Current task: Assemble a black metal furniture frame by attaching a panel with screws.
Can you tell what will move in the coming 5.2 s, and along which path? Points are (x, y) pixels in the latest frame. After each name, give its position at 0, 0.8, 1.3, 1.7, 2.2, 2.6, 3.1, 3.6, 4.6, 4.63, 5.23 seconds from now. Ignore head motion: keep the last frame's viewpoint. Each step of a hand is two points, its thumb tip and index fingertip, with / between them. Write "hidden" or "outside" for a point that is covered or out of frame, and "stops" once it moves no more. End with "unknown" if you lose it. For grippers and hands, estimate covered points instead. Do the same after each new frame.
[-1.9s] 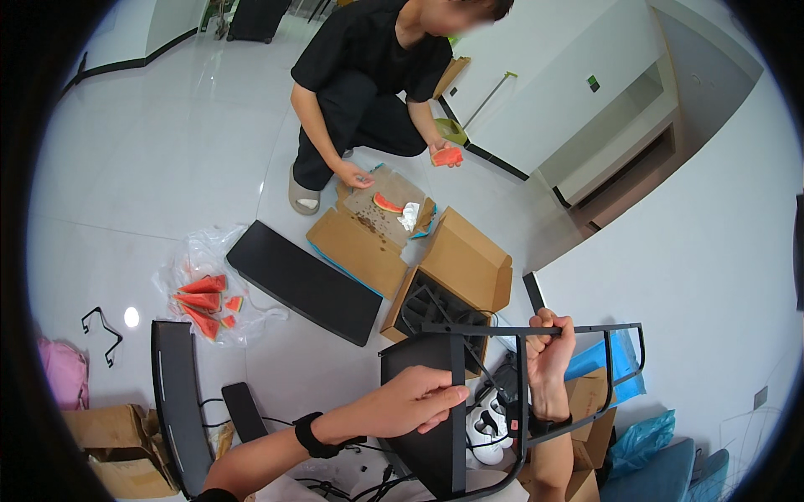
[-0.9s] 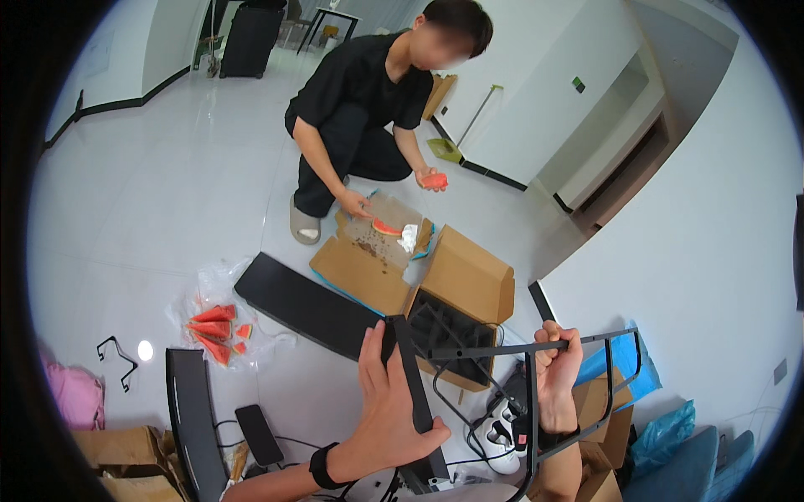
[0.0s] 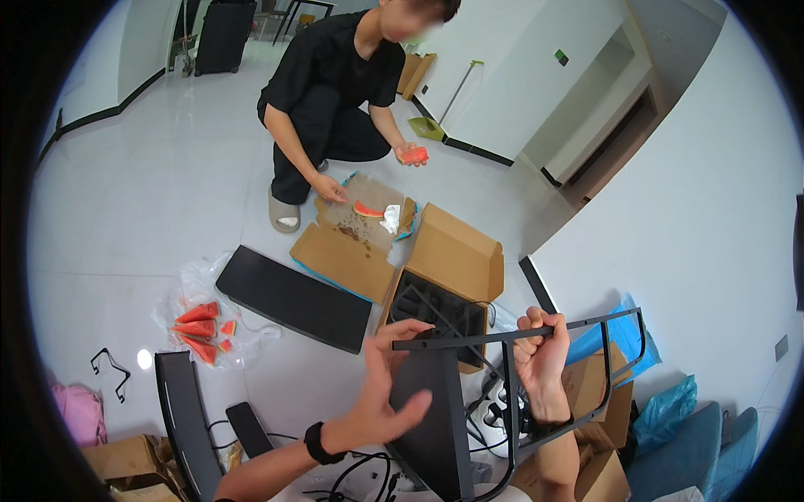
black metal side frame: (525, 387) (535, 376) (535, 384) (535, 388) (525, 431) (518, 460) (490, 484) (460, 477) (462, 478) (458, 477) (451, 480)
black shelf panel: (431, 420) (433, 419) (439, 429) (437, 428) (417, 448) (410, 459) (395, 460) (387, 466) (394, 462) (392, 462) (384, 464)
left hand: (430, 392)/(412, 350) (436, 335)/(443, 317) (454, 358)/(474, 343) (457, 367)/(473, 357) (449, 416)/(462, 408) (435, 431)/(458, 440) (422, 436)/(436, 456) (407, 469)/(422, 467) (417, 421)/(434, 423) (416, 421)/(433, 423) (383, 425)/(401, 398)
right hand: (543, 314)/(542, 328) (541, 306)/(543, 319) (549, 311)/(549, 326) (548, 315)/(548, 330) (558, 359)/(553, 375) (562, 393)/(550, 410) (571, 447)/(537, 455) (519, 471)/(516, 459) (600, 417)/(597, 397) (585, 416)/(583, 395) (449, 413)/(442, 401)

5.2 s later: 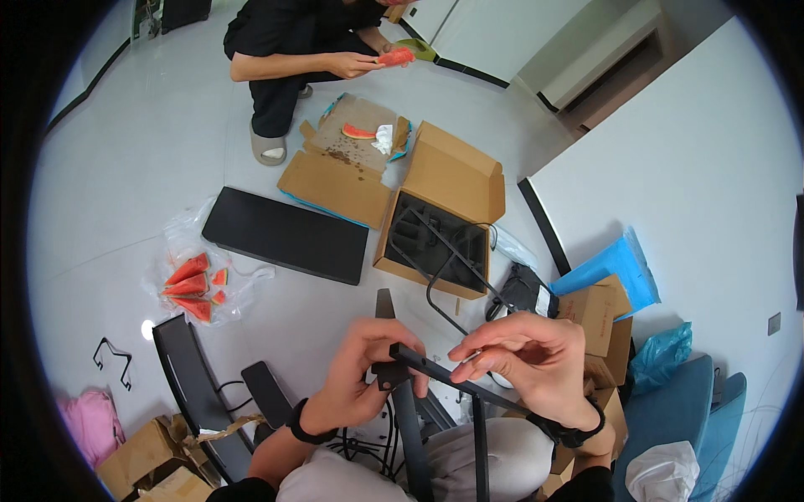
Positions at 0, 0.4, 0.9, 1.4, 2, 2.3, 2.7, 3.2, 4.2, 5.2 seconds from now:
black metal side frame: (480, 433) (489, 435) (487, 436) (492, 440) (482, 439) (485, 428) (484, 413) (482, 418) (543, 401) (544, 367)
black shelf panel: (406, 420) (418, 422) (417, 422) (423, 427) (415, 430) (416, 426) (416, 418) (411, 428) (435, 409) (439, 368)
silver screw: (469, 359) (459, 355) (445, 357) hidden hidden hidden hidden hidden (460, 317) (478, 251)
left hand: (400, 374)/(420, 343) (417, 371)/(427, 342) (416, 365)/(427, 337) (440, 389)/(426, 345) (424, 354)/(426, 331) (427, 350)/(430, 340) (433, 335)/(436, 331) (437, 350)/(440, 342) (467, 375)/(452, 300) (483, 304)/(474, 232)
right hand: (477, 359)/(469, 345) (472, 356)/(468, 343) (457, 361)/(475, 335) (461, 365)/(458, 360) (441, 366)/(438, 342) (564, 345)/(526, 341) (596, 459)/(573, 464) (569, 443)/(546, 436) (631, 426)/(642, 403) (621, 400)/(624, 359)

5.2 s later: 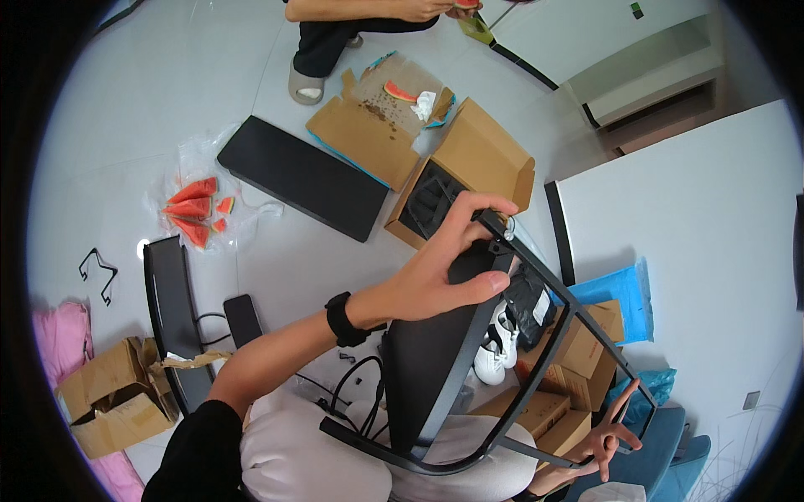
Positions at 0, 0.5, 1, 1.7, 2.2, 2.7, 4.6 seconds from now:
black metal side frame: (540, 370) (545, 365) (547, 369) (508, 296) (491, 251) (480, 225) hidden
black shelf panel: (437, 345) (439, 344) (442, 340) (407, 308) (386, 285) (378, 289) (273, 290)
silver screw: (509, 230) (508, 230) (509, 236) (429, 170) (356, 145) hidden hidden
left hand: (501, 287)/(508, 209) (505, 274)/(504, 200) (484, 255)/(497, 218) (422, 182)/(436, 162) (348, 155)/(351, 134) (329, 156)/(340, 130) (267, 116)/(258, 83)
right hand: (601, 424)/(613, 383) (605, 420)/(613, 378) (614, 408)/(620, 364) (612, 316)/(604, 270) (569, 190)/(550, 159) (562, 175)/(533, 147) (412, 363)/(418, 359)

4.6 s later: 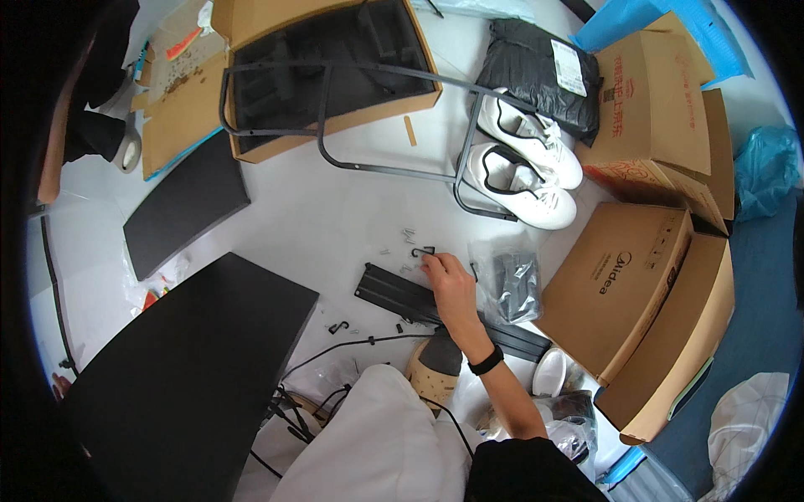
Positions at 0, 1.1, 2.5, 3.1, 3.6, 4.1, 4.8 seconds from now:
black metal side frame: hidden (66, 313) hidden hidden hidden (63, 356) (60, 348)
black shelf panel: (188, 376) (139, 423) (143, 388) (130, 451) (117, 437) (119, 423) (118, 420)
right hand: (427, 270)/(428, 261) (340, 402)/(327, 395) (170, 370)/(173, 372) (164, 487)/(157, 454) (123, 427)/(151, 427) (138, 427)/(152, 426) (138, 423)/(141, 402)

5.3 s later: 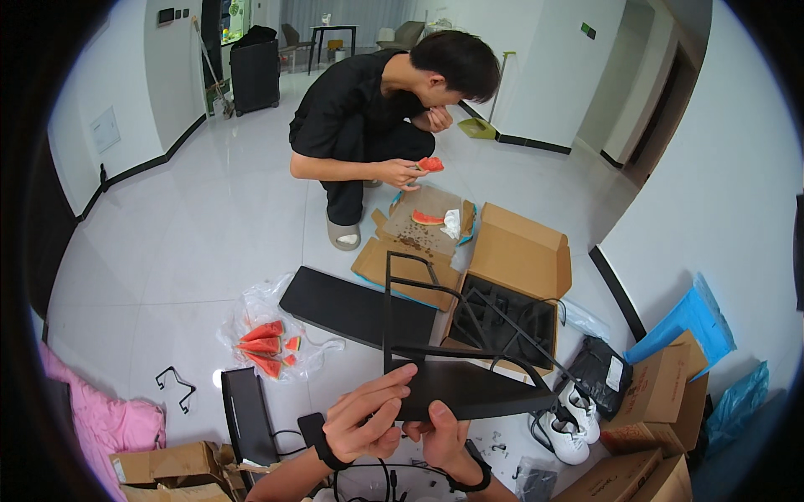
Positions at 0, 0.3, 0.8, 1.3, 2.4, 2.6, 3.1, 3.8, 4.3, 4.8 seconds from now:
black metal side frame: (450, 339) (452, 338) (456, 340) (455, 350) (455, 346) (457, 346) (459, 351) (459, 349) (465, 344) (479, 313)
left hand: (397, 427)/(397, 400) (396, 416)/(401, 402) (397, 420)/(401, 402) (399, 429)/(402, 400) (405, 417)/(414, 393) (405, 419)/(414, 394) (400, 418)/(410, 399) (405, 407)/(415, 392) (410, 421)/(418, 402) (418, 421)/(426, 399)
right hand: (439, 399)/(412, 390) (440, 400)/(413, 390) (440, 403)/(415, 392) (439, 404)/(412, 396) (456, 397)/(425, 390) (453, 397)/(422, 393) (450, 399)/(423, 400) (454, 396)/(425, 392) (457, 398)/(428, 395) (469, 396)/(438, 383)

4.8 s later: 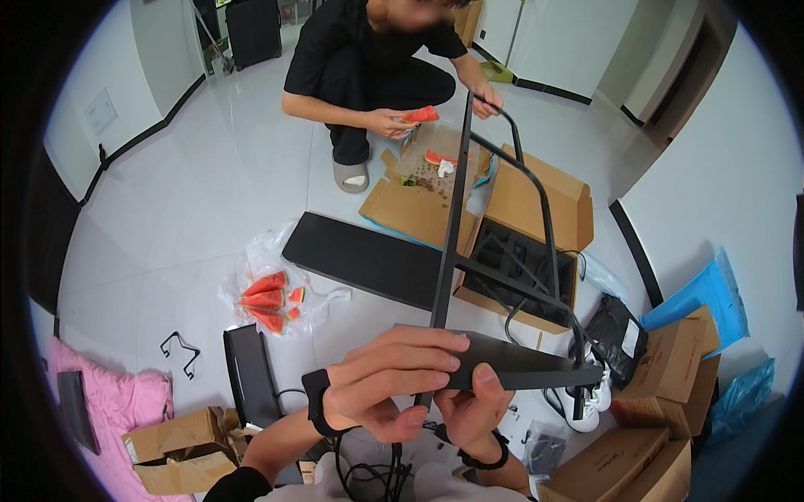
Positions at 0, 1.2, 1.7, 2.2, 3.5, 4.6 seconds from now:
black metal side frame: (509, 264) (541, 231) (537, 238) (544, 240) (538, 216) (541, 226)
black shelf panel: (496, 360) (510, 355) (507, 344) (520, 339) (500, 324) (507, 328)
silver screw: hidden hidden (399, 335) (417, 325) (388, 298) (395, 310)
left hand: (430, 402)/(440, 372) (401, 347)/(375, 303) (396, 367)/(375, 284) (421, 372)/(399, 323) (403, 319)/(387, 286) (406, 335)/(382, 292)
right hand: (491, 366)/(454, 346) (507, 336)/(460, 366) (503, 331)/(464, 359) (505, 319)/(458, 355) (403, 395)/(398, 387) (432, 327)/(416, 312)

